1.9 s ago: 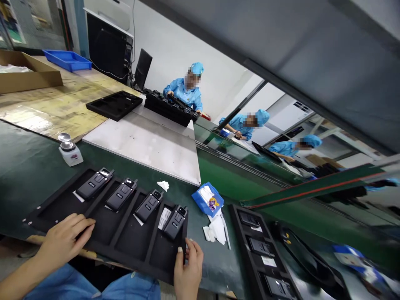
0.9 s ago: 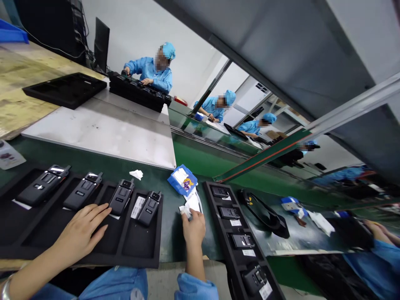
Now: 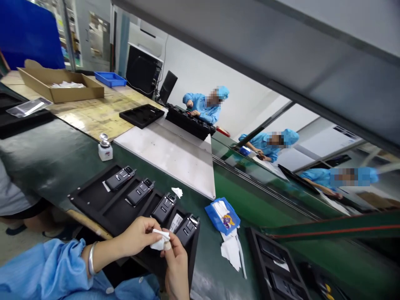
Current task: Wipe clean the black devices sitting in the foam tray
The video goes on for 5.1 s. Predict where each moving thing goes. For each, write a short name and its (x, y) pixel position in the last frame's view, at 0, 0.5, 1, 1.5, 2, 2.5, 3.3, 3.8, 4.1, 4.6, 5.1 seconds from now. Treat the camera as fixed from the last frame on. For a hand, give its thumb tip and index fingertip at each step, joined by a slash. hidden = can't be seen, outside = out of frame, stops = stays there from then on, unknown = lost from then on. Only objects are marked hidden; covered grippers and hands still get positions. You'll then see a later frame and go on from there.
white cleaning wipe: (160, 239) (140, 229) (140, 185) (130, 171) (133, 170) (133, 170) (134, 176) (132, 170) (134, 172) (137, 175) (122, 183)
left hand: (165, 238)/(160, 237) (140, 222)/(143, 213) (117, 206)/(123, 193) (115, 207)/(124, 195) (115, 207)/(124, 195) (115, 207)/(124, 195) (115, 207)/(124, 196) (114, 208)/(123, 196) (115, 207)/(124, 195) stops
right hand: (165, 240)/(162, 233) (140, 232)/(138, 225) (146, 191)/(140, 183) (137, 179)/(131, 171) (138, 179)/(133, 171) (138, 175)/(134, 169) (141, 178)/(133, 176) (136, 176)/(132, 171) (137, 175)/(133, 170) (143, 179)/(136, 176) (129, 191)/(123, 183)

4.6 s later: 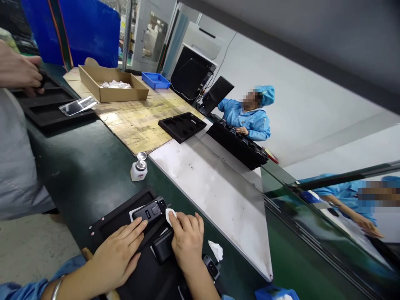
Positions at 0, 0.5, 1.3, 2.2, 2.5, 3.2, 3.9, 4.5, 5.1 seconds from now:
white cleaning wipe: (170, 215) (151, 220) (179, 224) (167, 240) (170, 244) (206, 256) (197, 277) outside outside
left hand: (135, 248)/(146, 235) (137, 249)/(144, 237) (145, 278)/(168, 256) (145, 274)/(166, 258) (145, 275)/(164, 258) outside outside/(188, 299) outside outside
right hand: (176, 222)/(167, 212) (155, 232)/(150, 218) (183, 235)/(179, 219) (171, 252)/(172, 234) (168, 258)/(170, 239) (209, 272)/(208, 251) (200, 295)/(202, 273) outside outside

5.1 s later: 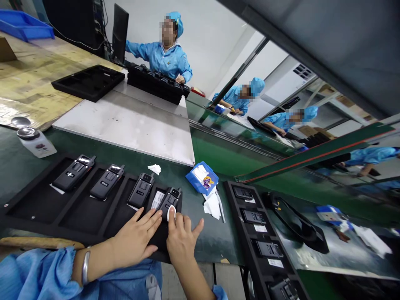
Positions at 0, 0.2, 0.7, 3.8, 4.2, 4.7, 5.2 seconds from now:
white cleaning wipe: (171, 212) (183, 212) (174, 190) hidden hidden hidden hidden
black handheld radio: (73, 173) (73, 173) (73, 173) (53, 198) (47, 203) (45, 185) (52, 204)
left hand: (154, 245)/(163, 220) (153, 245)/(163, 220) (152, 245)/(163, 221) (64, 205)/(30, 181) (59, 211)/(20, 185) (32, 188)/(58, 170) (42, 197)/(74, 184)
right hand: (176, 223)/(173, 209) (185, 222)/(182, 208) (176, 201)/(173, 188) unknown

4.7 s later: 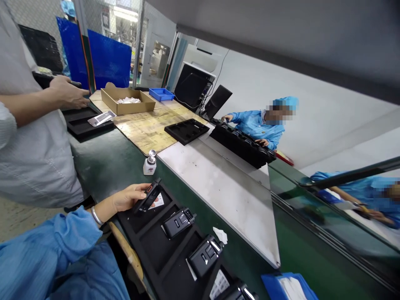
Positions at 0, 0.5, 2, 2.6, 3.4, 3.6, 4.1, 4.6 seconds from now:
black handheld radio: (150, 197) (146, 213) (133, 210) (144, 213) (148, 205) (150, 201) stops
black handheld radio: (178, 222) (178, 222) (178, 222) (178, 222) (178, 222) (178, 221) (171, 218) (160, 234)
left hand: (146, 197)/(157, 188) (146, 205)/(159, 204) (133, 198)/(146, 205) (144, 202)/(152, 202) (142, 220)/(149, 202) (166, 234)/(176, 209) (172, 223)/(172, 205) (151, 226)/(166, 235)

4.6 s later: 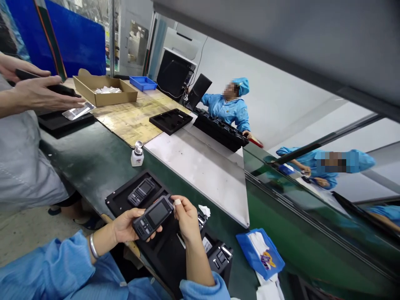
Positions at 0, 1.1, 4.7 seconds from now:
black handheld radio: (153, 217) (162, 213) (159, 210)
black handheld radio: (219, 258) hidden (213, 253)
left hand: (144, 212)/(158, 218) (150, 224)/(151, 224) (162, 215)/(165, 210)

